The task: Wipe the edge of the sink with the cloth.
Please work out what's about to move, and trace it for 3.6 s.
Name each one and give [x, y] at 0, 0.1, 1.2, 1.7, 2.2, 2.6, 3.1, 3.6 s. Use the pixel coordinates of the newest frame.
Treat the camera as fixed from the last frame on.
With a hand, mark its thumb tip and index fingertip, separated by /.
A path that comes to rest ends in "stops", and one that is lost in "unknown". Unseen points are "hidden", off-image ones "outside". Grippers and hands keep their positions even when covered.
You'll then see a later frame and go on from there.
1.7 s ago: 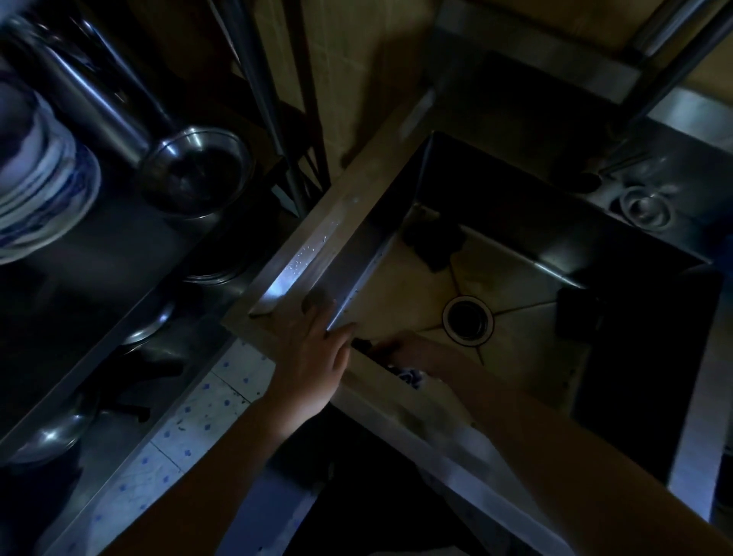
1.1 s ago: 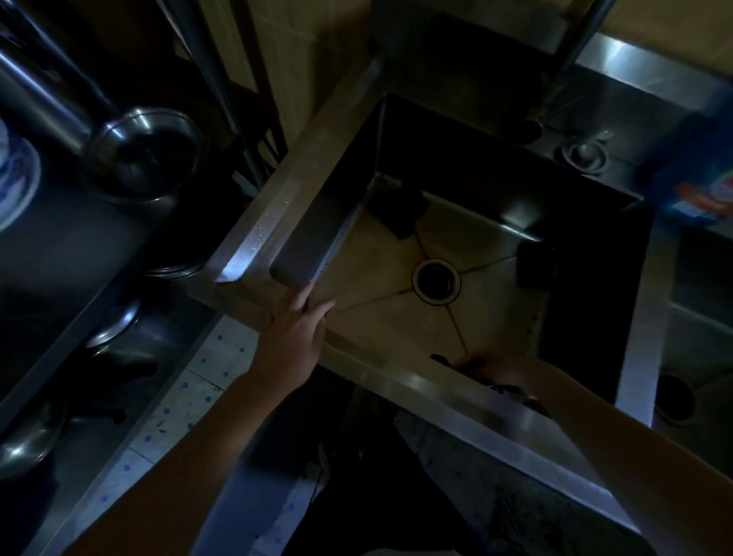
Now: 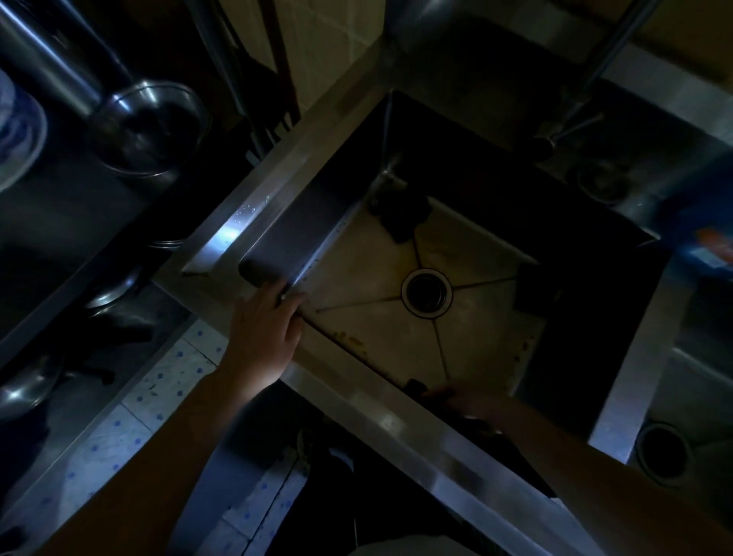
dark cleaning cloth: [441, 404] [442, 405] hidden [466, 423] [536, 465] [473, 425] [523, 458] [527, 440]
left hand: [299, 318]/[304, 296] [300, 320]/[306, 300] [314, 379]/[319, 350] [350, 436]/[355, 395] [403, 454]/[400, 416] [423, 453]/[418, 416] [475, 463]/[461, 427] [497, 459]/[481, 440]

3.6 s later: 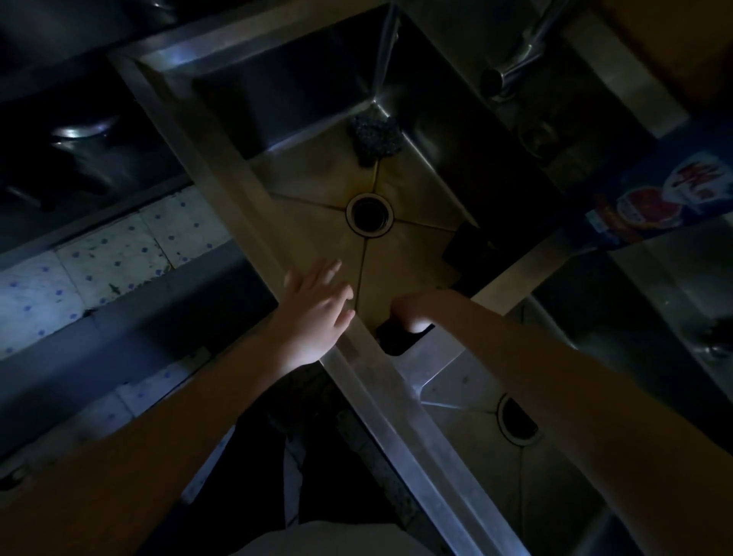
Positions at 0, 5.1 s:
dark cleaning cloth: [396, 334] [360, 300]
left hand: [353, 305]/[348, 295] [289, 212]/[298, 207]
right hand: [404, 320]/[408, 331] [366, 295]/[362, 296]

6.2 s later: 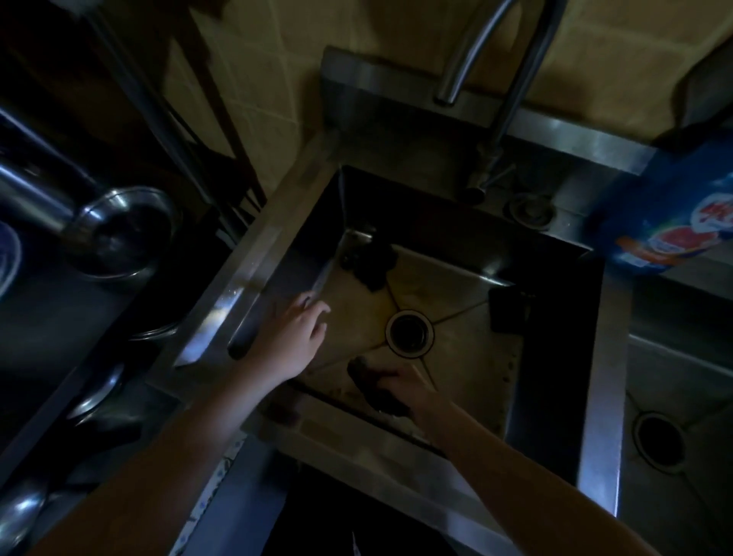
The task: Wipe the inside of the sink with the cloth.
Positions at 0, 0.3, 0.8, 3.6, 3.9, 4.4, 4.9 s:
dark cleaning cloth: [376, 386] [383, 329] [426, 262] [436, 227] [478, 243] [491, 261] [538, 271]
left hand: [323, 322]/[327, 308] [326, 273]/[331, 256] [362, 197]/[374, 172] [424, 207]/[437, 182] [423, 204]/[446, 182] [414, 203]/[446, 184] [408, 197]/[440, 180]
right hand: [376, 386]/[369, 378] [385, 328]/[383, 316] [431, 259]/[429, 259] [431, 223]/[427, 229] [467, 255]/[474, 248] [475, 266]/[482, 258] [522, 274]/[530, 266]

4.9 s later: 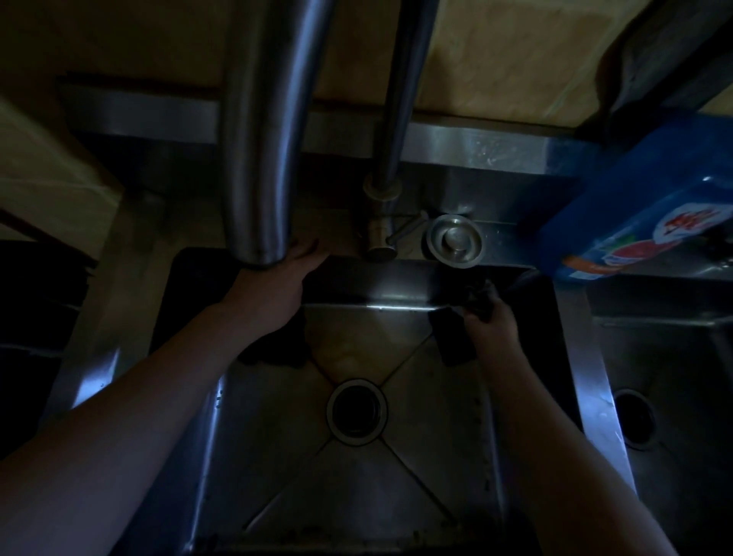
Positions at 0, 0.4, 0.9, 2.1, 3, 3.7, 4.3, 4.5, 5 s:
dark cleaning cloth: [481, 302] [375, 291] [357, 291] [369, 427] [272, 491] [201, 438] [228, 376] [225, 392] [312, 389]
left hand: [295, 273]/[330, 235] [227, 274]/[237, 252] [227, 274]/[246, 232] [107, 441]/[128, 378] [72, 528]/[78, 466] [89, 405]/[103, 358] [102, 400]/[103, 348] [103, 401]/[104, 348] [97, 399]/[104, 348]
right hand: [465, 312]/[470, 296] [367, 305]/[376, 286] [348, 307]/[352, 294] [392, 411]/[371, 392] [271, 484]/[269, 447] [188, 440]/[191, 402] [206, 372]/[215, 351] [212, 406]/[208, 379] [326, 410]/[324, 378]

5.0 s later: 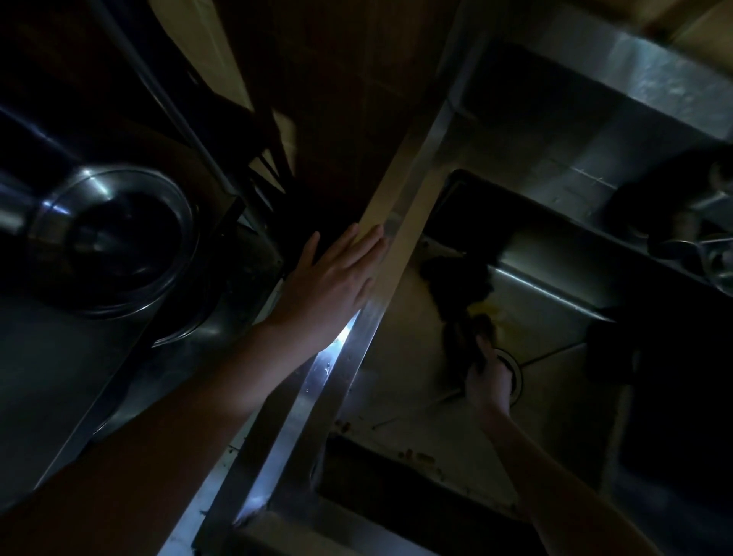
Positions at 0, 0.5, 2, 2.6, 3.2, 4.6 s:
dark cleaning cloth: [467, 342] [434, 283] [451, 302] [407, 339] [487, 345] [433, 276]
steel wool scourer: [457, 283] [444, 256] [497, 284] [464, 289] [464, 289] hidden
right hand: [478, 366]/[481, 337] [436, 299]/[436, 271] [457, 324]/[452, 299] [422, 358]/[399, 343] [516, 350]/[516, 334] [417, 291]/[433, 269]

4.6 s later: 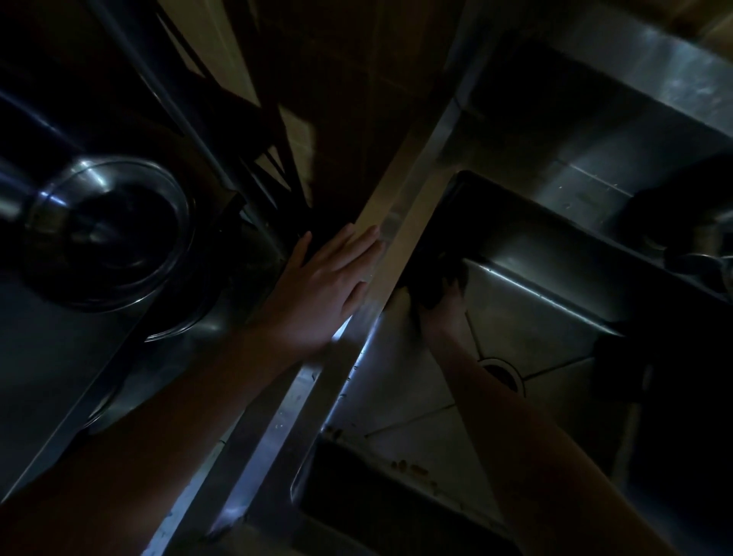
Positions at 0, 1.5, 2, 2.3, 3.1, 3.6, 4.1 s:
dark cleaning cloth: [435, 281] [430, 271] [451, 310] [444, 306] [453, 322] [459, 332] [437, 333]
steel wool scourer: hidden hidden [482, 312] [480, 312] [452, 294] [435, 282] [435, 282]
right hand: [417, 296]/[436, 274] [409, 284]/[416, 281] [452, 334]/[468, 322] [444, 326]/[462, 320] unknown

